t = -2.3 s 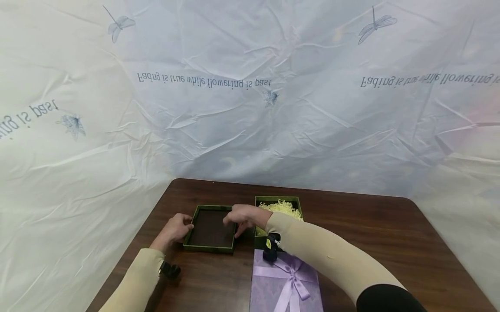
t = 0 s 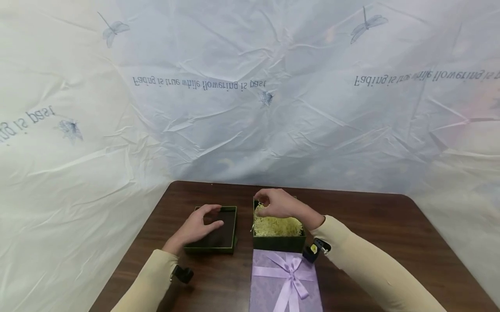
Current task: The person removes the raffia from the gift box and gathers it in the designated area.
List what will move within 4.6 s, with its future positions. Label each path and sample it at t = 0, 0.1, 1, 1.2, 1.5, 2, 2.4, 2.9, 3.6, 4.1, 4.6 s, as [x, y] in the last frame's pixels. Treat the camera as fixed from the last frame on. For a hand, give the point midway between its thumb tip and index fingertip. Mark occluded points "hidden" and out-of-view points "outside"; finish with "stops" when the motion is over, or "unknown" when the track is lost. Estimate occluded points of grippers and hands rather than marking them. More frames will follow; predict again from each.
left hand: [223, 216] [226, 217] [241, 218] [242, 218] [245, 220] [251, 221] [254, 224] [257, 227] stops
right hand: [257, 208] [259, 209] [267, 215] [267, 216] [267, 217] [267, 223] [267, 224] [266, 228] [266, 231] stops

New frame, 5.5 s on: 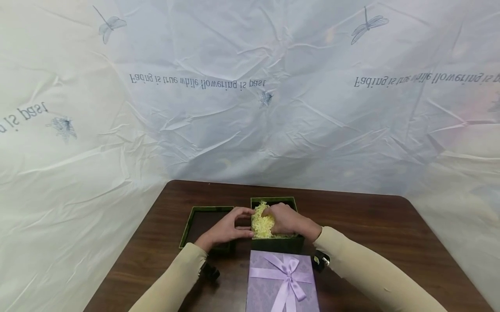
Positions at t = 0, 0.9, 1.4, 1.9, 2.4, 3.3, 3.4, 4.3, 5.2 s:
bunch of yellow raffia: [269, 223] [271, 219] [273, 218] [275, 216] [276, 213] [278, 210] [280, 210] [290, 205] [307, 202]
right hand: [268, 226] [270, 220] [271, 215] [272, 211] [274, 208] [282, 202] [283, 201] [298, 196] [321, 193]

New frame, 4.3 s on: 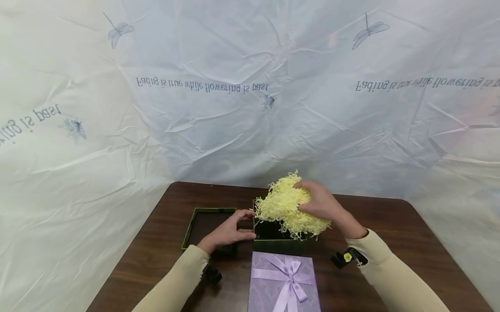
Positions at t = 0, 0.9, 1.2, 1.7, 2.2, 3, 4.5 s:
bunch of yellow raffia: [292, 207] [309, 204] [316, 205] [323, 208] [337, 215] [342, 223] [348, 234]
right hand: [300, 198] [323, 195] [331, 196] [339, 199] [352, 205] [354, 213] [357, 228]

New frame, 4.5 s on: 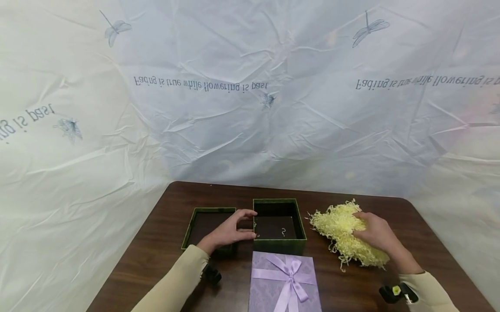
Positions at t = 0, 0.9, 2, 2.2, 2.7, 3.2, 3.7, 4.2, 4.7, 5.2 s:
left hand: [258, 227] [257, 227] [257, 227] [254, 231] [247, 240] [247, 249] [250, 255] [250, 261] [251, 268] [253, 275]
right hand: [357, 227] [356, 230] [355, 231] [354, 231] [351, 226] [340, 231] [332, 240] [325, 249] [322, 259] [317, 268]

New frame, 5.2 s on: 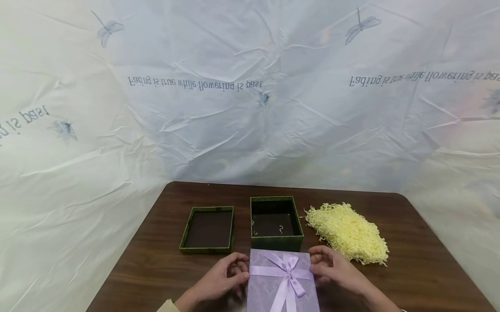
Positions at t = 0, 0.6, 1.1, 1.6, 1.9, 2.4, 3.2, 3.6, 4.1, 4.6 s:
right hand: [313, 264] [311, 270] [312, 274] stops

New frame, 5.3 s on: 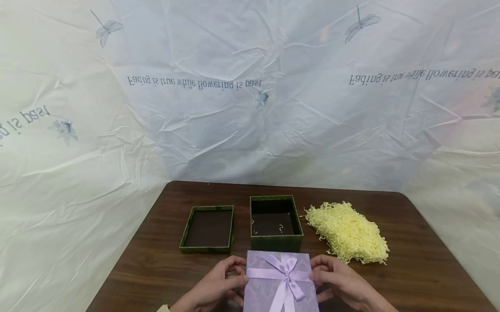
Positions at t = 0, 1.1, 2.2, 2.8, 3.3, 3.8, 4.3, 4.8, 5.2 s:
purple box lid with ribbon bow: [280, 285] [280, 281] [281, 268] [277, 250] [276, 237] [275, 230] [276, 227] [274, 226] [274, 223]
left hand: [250, 274] [250, 272] [249, 255] [247, 237] [247, 226] [247, 219] [248, 216] [246, 214] [245, 213]
right hand: [312, 275] [312, 272] [310, 254] [306, 236] [305, 222] [306, 214] [308, 212] stops

